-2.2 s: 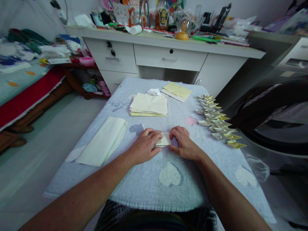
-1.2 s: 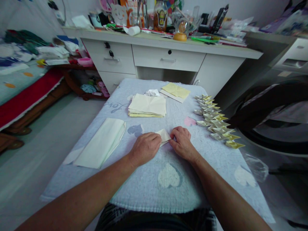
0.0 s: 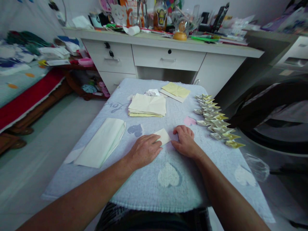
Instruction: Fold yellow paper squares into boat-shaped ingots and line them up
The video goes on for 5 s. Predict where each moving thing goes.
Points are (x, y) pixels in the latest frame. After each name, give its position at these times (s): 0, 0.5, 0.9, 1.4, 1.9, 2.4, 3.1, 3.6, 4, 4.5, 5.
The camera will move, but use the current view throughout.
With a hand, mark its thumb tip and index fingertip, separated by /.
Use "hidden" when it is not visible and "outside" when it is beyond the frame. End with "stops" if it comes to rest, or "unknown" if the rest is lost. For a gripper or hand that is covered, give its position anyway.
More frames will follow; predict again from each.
small folded pale yellow paper: (163, 136) (163, 136) (162, 136) (160, 139) (161, 139) (161, 139) (161, 138) (160, 138) (159, 139) (157, 143) (156, 147)
left hand: (161, 149)/(160, 146) (161, 148)/(163, 140) (158, 139)/(160, 139) (156, 138)/(158, 131) (156, 139)/(157, 134) (159, 140)/(160, 140) (156, 139)/(156, 141) (156, 138)/(156, 140) (157, 137)/(155, 138) (158, 136)/(156, 136) (158, 137)/(156, 141)
right hand: (174, 141)/(173, 134) (173, 140)/(167, 138) (171, 135)/(170, 134) (169, 137)/(168, 137) (168, 139)/(167, 138) (169, 140)/(168, 138) (168, 139)/(170, 138) (164, 140)/(167, 141) (165, 140)/(167, 143) (163, 143)/(166, 146) (160, 142)/(163, 148)

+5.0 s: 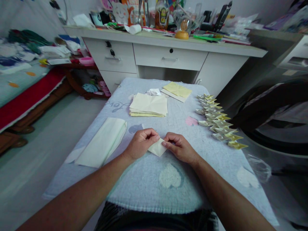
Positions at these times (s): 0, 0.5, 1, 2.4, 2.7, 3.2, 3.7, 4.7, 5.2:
small folded pale yellow paper: (158, 148) (160, 144) (162, 145) (167, 134) (172, 130) (166, 138) stops
long white folded paper sheet: (102, 142) (102, 142) (102, 142) (102, 142) (102, 142) (102, 142) (108, 136) (91, 132) (87, 132)
left hand: (160, 137)/(157, 141) (162, 140)/(157, 142) (164, 142)/(159, 145) (162, 144)/(158, 149) (154, 135)/(155, 137) (118, 134)/(114, 124) (112, 142)/(103, 130) (86, 134)/(90, 130) (82, 133)/(87, 133)
right hand: (162, 143)/(164, 148) (164, 139)/(166, 142) (164, 137)/(167, 142) (174, 131)/(176, 134) (175, 131)/(172, 130) (173, 144)/(168, 142) stops

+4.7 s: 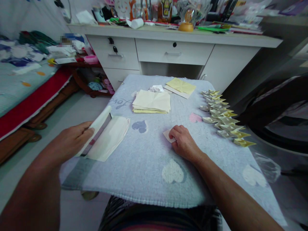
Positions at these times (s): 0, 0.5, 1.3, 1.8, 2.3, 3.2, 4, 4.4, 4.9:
long white folded paper sheet: (96, 128) (92, 127) (90, 127) (89, 126) (89, 127) (89, 128) (94, 127) (94, 125) (92, 126)
left hand: (92, 129)/(96, 125) (88, 128)/(93, 129) (84, 123)/(87, 113) (87, 125)/(87, 117) unknown

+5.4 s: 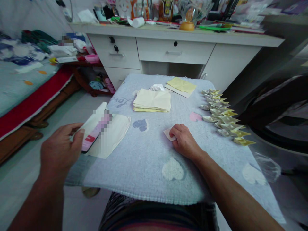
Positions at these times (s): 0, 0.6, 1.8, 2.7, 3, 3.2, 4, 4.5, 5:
long white folded paper sheet: (92, 123) (92, 123) (114, 131) (106, 136) stops
left hand: (83, 130)/(83, 124) (85, 131)/(86, 123) (110, 144)/(113, 142) (144, 148)/(147, 140) (167, 140)/(172, 130) (166, 136)/(168, 134) (166, 138)/(167, 138) (166, 139)/(166, 138) (163, 140)/(163, 140)

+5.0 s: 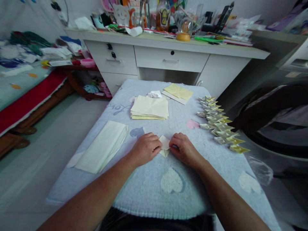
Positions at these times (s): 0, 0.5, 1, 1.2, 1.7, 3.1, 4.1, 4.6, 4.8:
left hand: (161, 148)/(161, 149) (160, 145)/(158, 146) (159, 147)/(160, 149) (161, 148)/(158, 149) (161, 147)/(157, 148) (158, 142)/(155, 146) (158, 142)/(154, 145) (155, 138)/(156, 139) (161, 142)/(166, 140)
right hand: (172, 147)/(170, 149) (170, 145)/(170, 146) (167, 149)/(163, 147) (166, 146)/(164, 148) (166, 146)/(165, 146) (168, 141)/(171, 143) stops

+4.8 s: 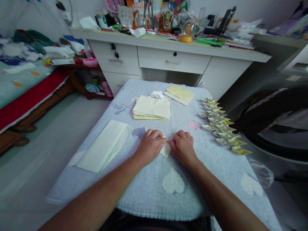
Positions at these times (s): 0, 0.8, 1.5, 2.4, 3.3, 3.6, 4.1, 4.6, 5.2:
small folded pale yellow paper: (166, 149) (166, 148) (164, 147) (165, 147) (166, 142) (166, 146) (171, 137) (169, 141) (167, 140)
left hand: (163, 143)/(168, 141) (161, 144)/(168, 140) (158, 144)/(165, 135) (162, 144)/(163, 137) (166, 138)/(165, 141) (166, 142)/(165, 142) (165, 138)/(162, 137) (160, 143)/(165, 143) (162, 145)/(161, 146)
right hand: (169, 141)/(172, 143) (174, 143)/(174, 144) (166, 142)/(170, 132) (167, 144)/(170, 140) (171, 139)/(172, 144) (171, 140)/(173, 146) (169, 143)/(172, 141) (175, 142)/(171, 142) (174, 146)/(172, 146)

